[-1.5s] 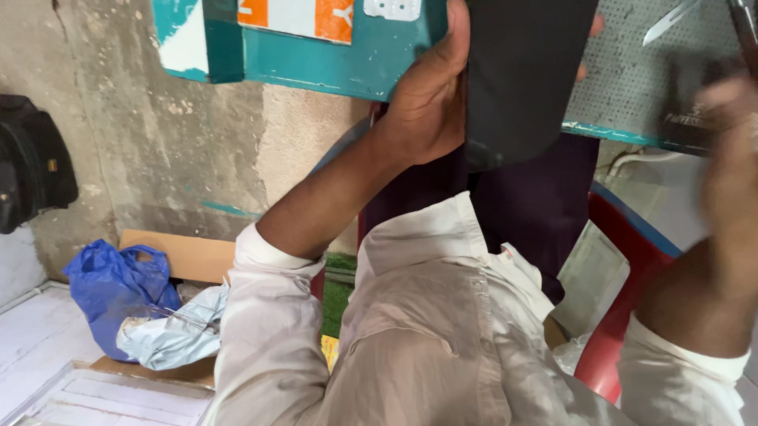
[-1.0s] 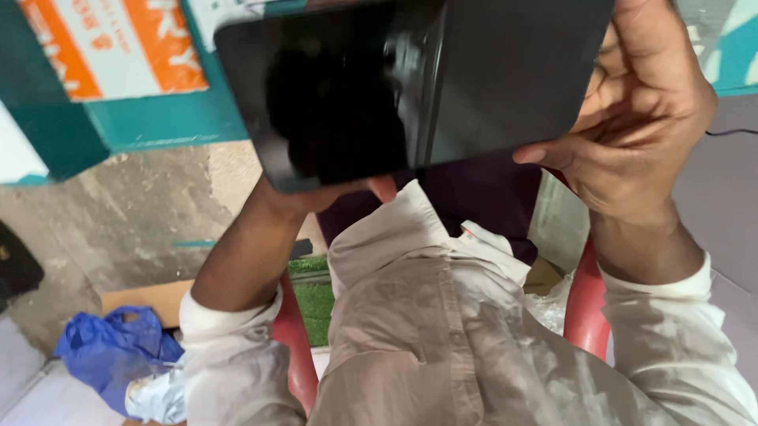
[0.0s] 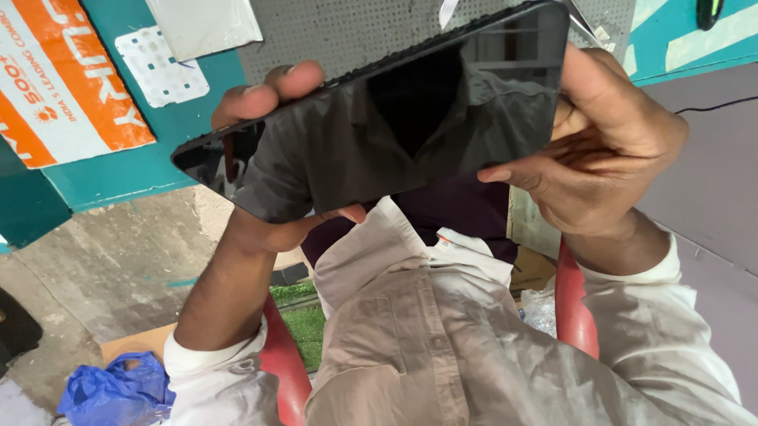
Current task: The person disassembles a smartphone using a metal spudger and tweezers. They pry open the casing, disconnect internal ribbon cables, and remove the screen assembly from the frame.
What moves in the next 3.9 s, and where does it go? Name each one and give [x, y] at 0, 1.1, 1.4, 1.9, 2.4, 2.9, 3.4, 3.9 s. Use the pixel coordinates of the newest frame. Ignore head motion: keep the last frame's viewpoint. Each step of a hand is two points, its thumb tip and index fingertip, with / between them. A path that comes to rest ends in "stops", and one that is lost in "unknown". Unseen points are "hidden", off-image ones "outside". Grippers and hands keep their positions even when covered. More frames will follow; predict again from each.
black smartphone: [385, 124] [377, 126] [378, 136] [386, 142] [377, 147] [351, 137] [322, 132] [291, 138]
left hand: [360, 216]/[269, 93] [354, 214]/[263, 98] [354, 221]/[267, 115] [357, 220]/[284, 131] [349, 222]/[274, 121] [308, 190]/[308, 109] [335, 161]/[315, 135] [322, 162]/[285, 145]
right hand: [495, 146]/[544, 39] [491, 152]/[562, 61] [489, 160]/[557, 64] [493, 161]/[555, 62] [487, 161]/[546, 76] [454, 158]/[524, 94] [429, 181]/[488, 120] [457, 79]/[467, 25]

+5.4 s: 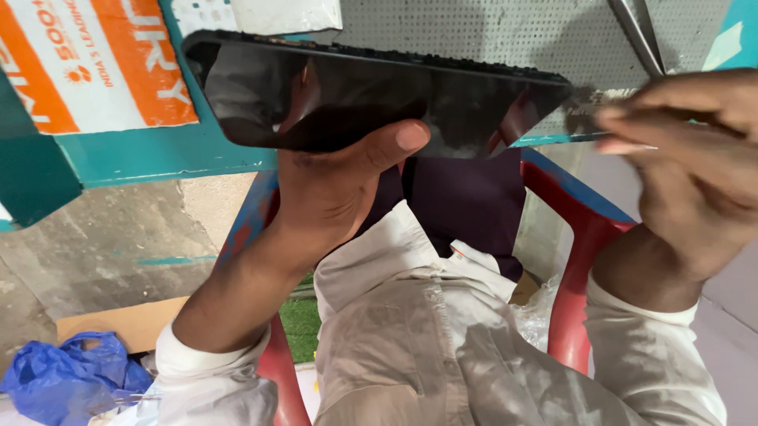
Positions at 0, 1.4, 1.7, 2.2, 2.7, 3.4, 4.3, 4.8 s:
black smartphone: [373, 97] [378, 119] [375, 115] [373, 117] [369, 108] [371, 84] [371, 96] [366, 103]
metal scalpel blade: [602, 128] [568, 91] [566, 82] [582, 93] [587, 102] [598, 129] [573, 115] [577, 114]
left hand: [412, 139]/[385, 106] [430, 160]/[422, 136] [430, 157]/[421, 125] [428, 158]/[421, 135] [432, 156]/[401, 92] [431, 149]/[417, 128] [432, 159]/[426, 139] [429, 160]/[429, 141]
right hand: [615, 131]/[618, 117] [573, 147]/[577, 137] [565, 139]/[580, 130] [582, 133]/[598, 121] [590, 128]/[612, 123] [586, 185]/[598, 172] [565, 192]/[570, 171] [578, 190]/[585, 172]

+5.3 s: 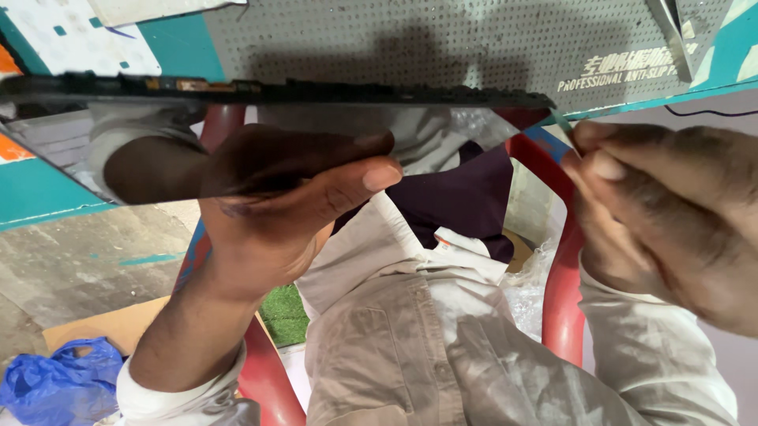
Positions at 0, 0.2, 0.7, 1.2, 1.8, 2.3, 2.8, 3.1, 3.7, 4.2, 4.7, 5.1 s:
black smartphone: [290, 130] [293, 141] [289, 148] [293, 137] [294, 109] [291, 105] [297, 110] [285, 114] [303, 105] stops
metal scalpel blade: [568, 134] [558, 130] [561, 132] [570, 131] [578, 119] [569, 118] [591, 149] [593, 140] [567, 121] [628, 129] [583, 154] [582, 131]
left hand: [394, 185]/[393, 166] [393, 189]/[391, 166] [378, 186]/[387, 170] [391, 182]/[398, 163] [400, 177]/[384, 159] [394, 171]/[389, 153] [392, 179]/[365, 135] [372, 176]/[348, 126] [383, 162]/[347, 118] [381, 160]/[332, 115] [385, 161]/[341, 105] [376, 169]/[332, 84]
right hand: [595, 189]/[597, 160] [571, 172]/[576, 157] [573, 171]/[591, 147] [580, 148]/[608, 131] [583, 132]/[615, 118] [587, 132]/[605, 115] [571, 156]/[606, 136] [583, 165]/[611, 144] [583, 168]/[604, 138] [627, 145]/[644, 133] [596, 161]/[615, 150] [607, 165]/[640, 159]

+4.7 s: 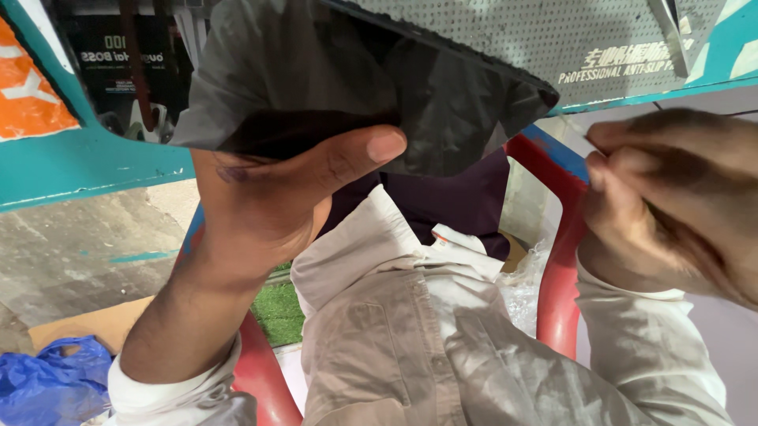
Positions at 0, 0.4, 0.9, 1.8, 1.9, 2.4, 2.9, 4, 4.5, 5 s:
black smartphone: [314, 77] [311, 81] [307, 78] [292, 85] [293, 92] [304, 132] [313, 155] [323, 177] [328, 185] [328, 186]
metal scalpel blade: [590, 142] [590, 119] [585, 118] [558, 120] [559, 116] [550, 128] [554, 139] [558, 159] [544, 162] [537, 164]
left hand: [394, 141]/[353, 82] [385, 149]/[343, 60] [388, 141]/[335, 84] [377, 155]/[345, 89] [376, 158]/[344, 87] [389, 169]/[362, 128] [384, 172]/[342, 130] [383, 175]/[359, 151] [389, 179]/[365, 151] [390, 180]/[365, 157]
right hand: [603, 149]/[622, 138] [614, 153]/[648, 146] [603, 171]/[628, 143] [551, 150]/[567, 166] [544, 151]/[565, 169] [534, 172]/[544, 179] [565, 184]/[578, 169] [591, 179]/[604, 167] [594, 181]/[581, 162] [576, 204]/[564, 168]

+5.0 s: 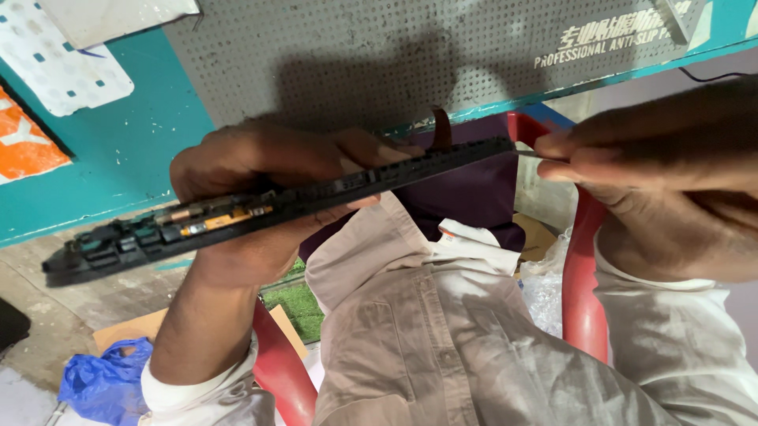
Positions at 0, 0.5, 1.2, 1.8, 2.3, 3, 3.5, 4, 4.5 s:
black smartphone: [302, 199] [301, 170] [281, 131] [283, 125] [281, 121] [314, 221] [303, 218] [293, 192] [294, 170]
metal scalpel blade: [540, 155] [524, 148] [525, 143] [529, 122] [530, 119] [528, 153] [535, 150] [559, 126] [569, 133]
left hand: [364, 188]/[337, 167] [364, 185]/[332, 150] [357, 171]/[340, 149] [358, 174]/[342, 144] [359, 172]/[315, 105] [276, 266]/[352, 209] [273, 239]/[347, 207] [362, 186]/[336, 159] [365, 183]/[328, 133]
right hand: [585, 195]/[569, 158] [554, 182]/[531, 153] [521, 172]/[551, 186] [541, 170]/[551, 171] [522, 165]/[540, 171] [535, 208]/[540, 209] [552, 205]/[548, 184] [608, 177]/[593, 154] [596, 158]/[593, 144]

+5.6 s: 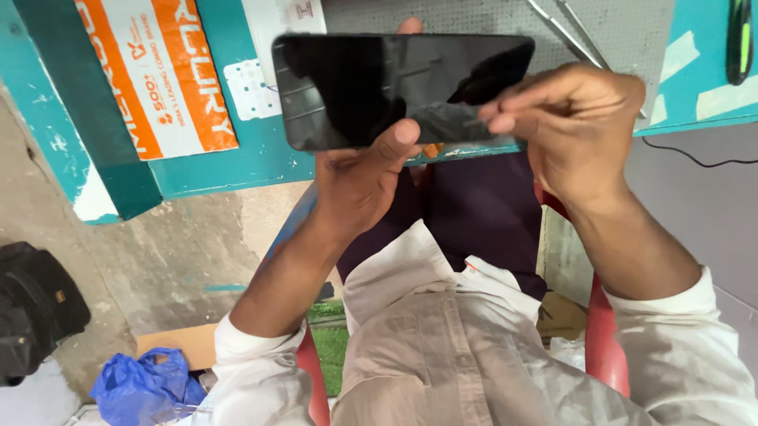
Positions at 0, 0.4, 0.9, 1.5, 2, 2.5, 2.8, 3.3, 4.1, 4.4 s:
black smartphone: [400, 90] [410, 91] [419, 90] [374, 70] [366, 53] [369, 55] [371, 54] [367, 64] [373, 80] [374, 89]
metal scalpel blade: [483, 121] [478, 100] [447, 126] [523, 71] [515, 49] [510, 45] [509, 48] [506, 59] [523, 90] [531, 97]
left hand: [405, 133]/[399, 80] [354, 114]/[346, 73] [434, 103]/[419, 56] [447, 96]/outside [419, 71]/outside [420, 65]/outside [409, 57]/[403, 11] [402, 60]/[405, 18] [402, 70]/[413, 35] [415, 82]/[421, 45]
right hand: [501, 108]/[519, 110] [507, 92]/[518, 96] [466, 122]/[475, 117] [525, 76]/[547, 76] [512, 64]/[515, 70] [512, 72]/[509, 63] [510, 79]/[502, 70] [504, 87]/[502, 84] [542, 132]/[533, 100] [563, 148]/[547, 121]

